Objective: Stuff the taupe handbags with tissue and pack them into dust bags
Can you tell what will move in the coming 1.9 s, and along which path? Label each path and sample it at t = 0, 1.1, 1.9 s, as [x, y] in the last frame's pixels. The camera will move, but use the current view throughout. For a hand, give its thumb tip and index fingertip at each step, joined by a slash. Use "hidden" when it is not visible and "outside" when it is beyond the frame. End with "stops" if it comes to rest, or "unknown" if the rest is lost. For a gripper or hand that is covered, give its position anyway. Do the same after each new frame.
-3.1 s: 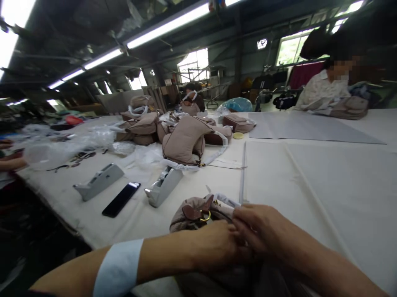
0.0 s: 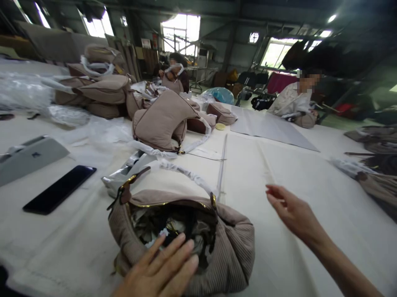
taupe handbag with wrapped handle: [183, 239] [172, 196] [172, 196]
white tissue paper sheet: [298, 210] [298, 210] [283, 198]
left hand: [159, 265]/[181, 249] [259, 285]/[253, 267] [245, 262]/[245, 253]
right hand: [264, 198]/[261, 189] [258, 255]/[253, 249] [244, 248]/[247, 254]

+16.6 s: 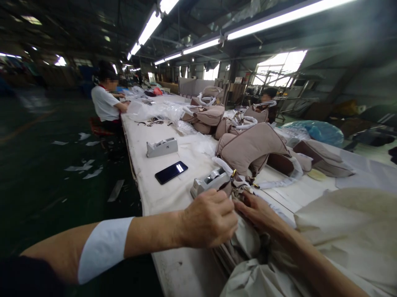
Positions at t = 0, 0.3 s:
left hand: [236, 219]/[229, 217] [226, 252]/[227, 230]
right hand: [233, 199]/[232, 199] [251, 231]/[247, 224]

